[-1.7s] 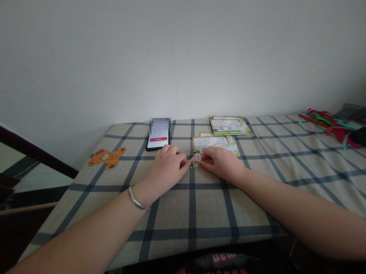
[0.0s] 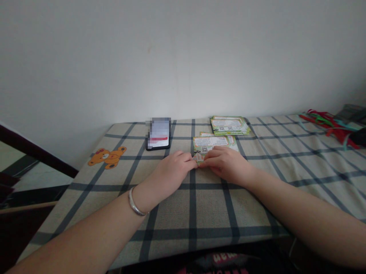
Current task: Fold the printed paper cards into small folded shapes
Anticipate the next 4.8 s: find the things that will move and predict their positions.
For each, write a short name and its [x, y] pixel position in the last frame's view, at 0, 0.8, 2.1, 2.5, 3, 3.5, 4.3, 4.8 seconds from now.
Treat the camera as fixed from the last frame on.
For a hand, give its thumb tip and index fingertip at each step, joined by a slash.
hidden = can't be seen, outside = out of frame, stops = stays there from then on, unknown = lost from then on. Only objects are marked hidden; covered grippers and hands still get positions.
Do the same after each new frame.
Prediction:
right hand: [210, 164]/[199, 169] [211, 166]/[206, 169] [222, 164]/[215, 169] [226, 164]/[217, 169] [212, 161]/[207, 154] [205, 165]/[202, 158] [206, 161]/[204, 162] [202, 160]/[204, 157]

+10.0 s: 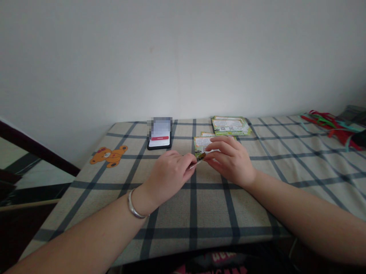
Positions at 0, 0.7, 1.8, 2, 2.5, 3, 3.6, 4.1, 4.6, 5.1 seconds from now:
small folded printed paper: [200, 158] [199, 160] [197, 160] [197, 158] [196, 151] [195, 152] [192, 156] [196, 159] [196, 156] [196, 153]
left hand: [195, 165]/[193, 165] [195, 164]/[194, 161] [194, 163]/[192, 162] [193, 162]/[192, 161] [189, 158]/[192, 147] [188, 159]/[189, 143] [195, 163]/[194, 154] [192, 164]/[198, 157] [194, 161]/[199, 157] [189, 155]/[191, 148]
right hand: [207, 159]/[206, 159] [205, 159]/[203, 160] [209, 159]/[209, 163] [207, 158]/[208, 161] [213, 150]/[212, 152] [210, 152]/[210, 152] [204, 162]/[196, 157] [203, 163]/[198, 158] [205, 164]/[204, 164] [209, 156]/[209, 158]

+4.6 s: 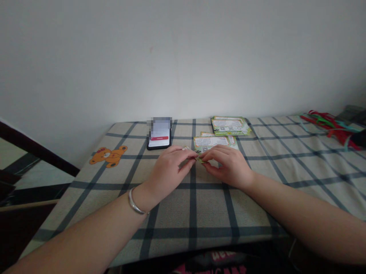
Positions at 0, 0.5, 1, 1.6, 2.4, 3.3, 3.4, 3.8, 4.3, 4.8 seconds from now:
left hand: [193, 161]/[199, 157] [188, 155]/[190, 149] [195, 162]/[196, 160] [194, 162]/[193, 163] [194, 160]/[193, 159] [195, 164]/[195, 165] [195, 165]/[195, 165] [196, 166]/[195, 166] [195, 163]/[193, 165] [195, 163]/[192, 164]
right hand: [205, 164]/[203, 164] [208, 156]/[208, 159] [206, 158]/[205, 159] [206, 157]/[206, 159] [207, 157]/[205, 159] [205, 161]/[202, 160] stops

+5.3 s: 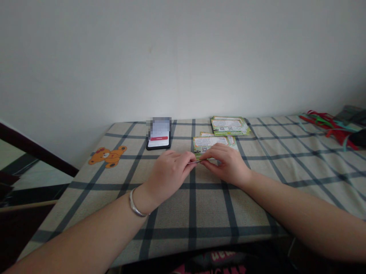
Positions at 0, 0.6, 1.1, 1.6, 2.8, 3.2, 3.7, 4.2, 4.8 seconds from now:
right hand: [203, 162]/[201, 162] [208, 159]/[205, 161] [210, 158]/[208, 159] [205, 161]/[201, 165] [202, 165]/[202, 167] [205, 164]/[205, 167] [204, 168]/[204, 170] [205, 169]/[205, 169] [207, 166]/[204, 165]

